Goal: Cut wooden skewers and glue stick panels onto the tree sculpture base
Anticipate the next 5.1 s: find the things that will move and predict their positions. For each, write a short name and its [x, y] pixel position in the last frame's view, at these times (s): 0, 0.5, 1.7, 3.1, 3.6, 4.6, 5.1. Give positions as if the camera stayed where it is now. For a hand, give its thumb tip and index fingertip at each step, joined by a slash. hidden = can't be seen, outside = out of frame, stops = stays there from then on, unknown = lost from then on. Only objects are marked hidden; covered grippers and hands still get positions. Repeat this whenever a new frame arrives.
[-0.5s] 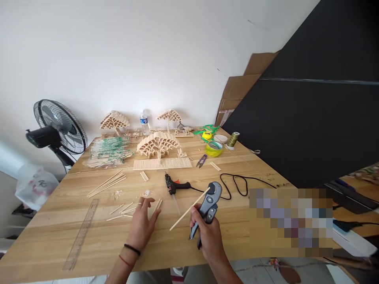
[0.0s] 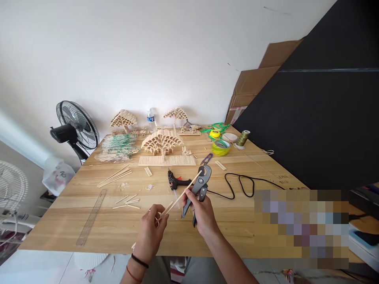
grey and black cutting shears: [198, 189] [187, 194] [178, 206] [177, 213] [194, 202] [189, 188] [182, 192]
long wooden measuring stick with thick ends: [154, 224] [155, 216] [154, 210] [152, 221] [152, 221] [159, 216] [158, 218]
thin wooden skewer: [181, 196] [176, 194] [174, 190] [153, 198] [176, 210] [171, 204] [170, 202]
left hand: [167, 214]/[165, 216] [164, 211]/[166, 213] [164, 203]/[164, 208] [143, 207]/[146, 210] [144, 214]/[144, 212] [164, 214]/[163, 219] [168, 209]/[166, 217]
right hand: [185, 188]/[185, 194] [174, 192]/[174, 197] [183, 212]/[184, 214] [170, 217]/[173, 220] [179, 200]/[182, 207] [175, 192]/[178, 196] [169, 198]/[171, 205]

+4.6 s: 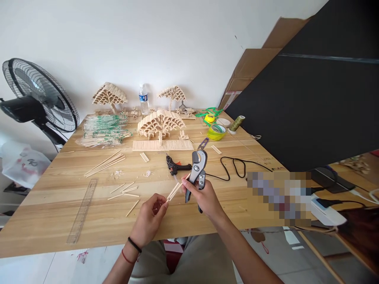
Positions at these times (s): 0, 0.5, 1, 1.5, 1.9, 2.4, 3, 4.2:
grey and black cutting shears: [196, 174] [188, 179] [190, 196] [181, 198] [181, 189] [168, 204] [167, 207] [177, 199]
long wooden measuring stick with thick ends: [163, 204] [164, 206] [161, 208] [158, 209] [158, 201] [151, 206] stops
thin wooden skewer: [176, 191] [176, 189] [177, 187] [177, 187] [176, 181] [165, 187] [135, 186] hidden
left hand: [169, 202]/[167, 206] [175, 197]/[170, 204] [171, 199]/[166, 205] [171, 200]/[167, 206] [168, 188]/[167, 192] [166, 191]/[165, 197] [137, 191]/[136, 197] [149, 202]/[150, 197]
right hand: [183, 179]/[183, 182] [175, 186]/[176, 192] [195, 200]/[188, 191] [187, 202]/[183, 199] [186, 195]/[188, 196] [176, 210]/[176, 207] [175, 212]/[176, 210] [175, 204]/[183, 212]

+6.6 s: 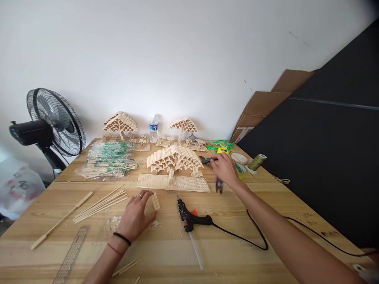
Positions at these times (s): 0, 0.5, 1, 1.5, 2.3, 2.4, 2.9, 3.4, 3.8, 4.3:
black hot glue gun: [190, 217] [190, 217] [190, 217] [190, 218] [211, 222] [212, 226] [209, 235] [208, 235] [207, 233] [207, 231]
small panel of glued sticks: [156, 202] [167, 232] [172, 233] [160, 213] [169, 219] [171, 221] [171, 223] [172, 224] stops
left hand: [152, 209]/[154, 196] [161, 245]/[167, 222] [168, 248]/[173, 216] [159, 221]/[157, 201] [168, 230]/[166, 209] [170, 233]/[167, 211] [169, 235]/[169, 211] [169, 238]/[170, 212] [170, 238]/[171, 214] [171, 240]/[173, 215]
right hand: [212, 161]/[211, 160] [172, 253]/[167, 207] [175, 252]/[172, 214] [192, 222]/[187, 212] [197, 226]/[204, 229] [197, 231]/[204, 234] [196, 244]/[205, 248] [196, 244]/[206, 250] [197, 243]/[200, 247] [197, 240]/[202, 244]

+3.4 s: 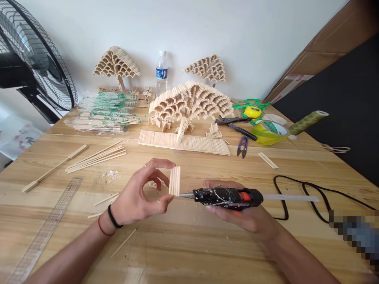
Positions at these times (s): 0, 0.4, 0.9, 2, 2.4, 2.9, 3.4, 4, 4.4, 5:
black hot glue gun: [227, 197] [226, 195] [227, 192] [228, 185] [227, 183] [218, 177] [207, 180] [203, 177] stops
short cut wooden stick: [123, 243] [123, 243] [123, 243] [123, 243] [123, 243] [123, 243] [123, 243] [122, 246] [173, 209] [191, 200]
small panel of glued sticks: [175, 181] [175, 181] [177, 183] [179, 186] [179, 187] [178, 188] [151, 162] [151, 164] [166, 180] [182, 198]
left hand: [170, 196]/[174, 168] [170, 196]/[174, 169] [172, 199]/[177, 171] [174, 201]/[179, 174] [174, 203]/[179, 174] [172, 200]/[177, 175] [154, 172]/[151, 155] [152, 177]/[150, 155] [165, 195]/[163, 172] [177, 215]/[183, 192]
right hand: [207, 207]/[220, 214] [207, 205]/[210, 210] [208, 202]/[214, 206] [208, 191]/[208, 195] [208, 188]/[213, 195] [205, 180]/[213, 187] [207, 187]/[206, 181] [116, 257]/[116, 230] [163, 237]/[171, 202] [187, 221]/[196, 188]

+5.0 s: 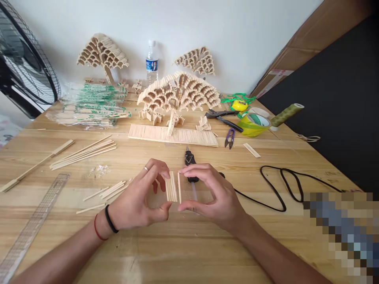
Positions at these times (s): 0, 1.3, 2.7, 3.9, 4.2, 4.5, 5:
left hand: [166, 204]/[172, 181] [168, 206]/[175, 178] [176, 208]/[175, 168] [173, 203]/[173, 171] [172, 203]/[173, 169] [173, 200]/[172, 166] [173, 198]/[171, 165]
right hand: [176, 208]/[184, 176] [177, 211]/[179, 177] [180, 207]/[186, 178] [179, 203]/[188, 181] [179, 203]/[188, 181] [193, 176]/[191, 171] [202, 169]/[198, 163]

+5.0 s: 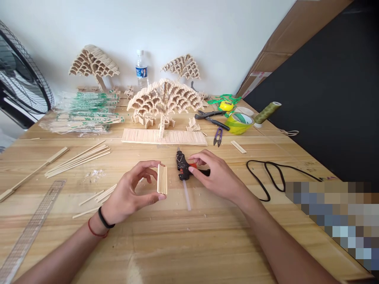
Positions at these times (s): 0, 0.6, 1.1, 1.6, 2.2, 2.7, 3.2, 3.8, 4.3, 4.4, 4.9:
black hot glue gun: [187, 167] [194, 161] [203, 169] [197, 182] [195, 182] [195, 180] [196, 177] [197, 173] [198, 171] [199, 171] [183, 178]
short cut wooden stick: [166, 180] [163, 177] [159, 175] [160, 175] [161, 175] [161, 176] [161, 177] [162, 179] [163, 179] [163, 180] [124, 148]
small panel of glued sticks: [162, 180] [160, 177] [157, 175] [158, 174] [159, 174] [159, 175] [159, 176] [160, 178] [161, 179] [161, 179] [122, 147]
left hand: [164, 196]/[161, 165] [161, 192]/[160, 162] [159, 189]/[160, 162] [160, 190]/[158, 163] [160, 190]/[158, 163] [160, 193]/[159, 165] [161, 193]/[160, 165] [162, 194]/[161, 166] [161, 195]/[163, 166] [161, 195]/[163, 166] [125, 160]/[121, 139]
right hand: [192, 167]/[188, 162] [193, 170]/[193, 163] [186, 175]/[197, 180] [182, 193]/[186, 196] [180, 193]/[182, 196] [181, 190]/[179, 189] [181, 184]/[185, 188] [182, 180]/[189, 187] [182, 178]/[191, 185] [183, 177]/[190, 183] [175, 180]/[185, 182]

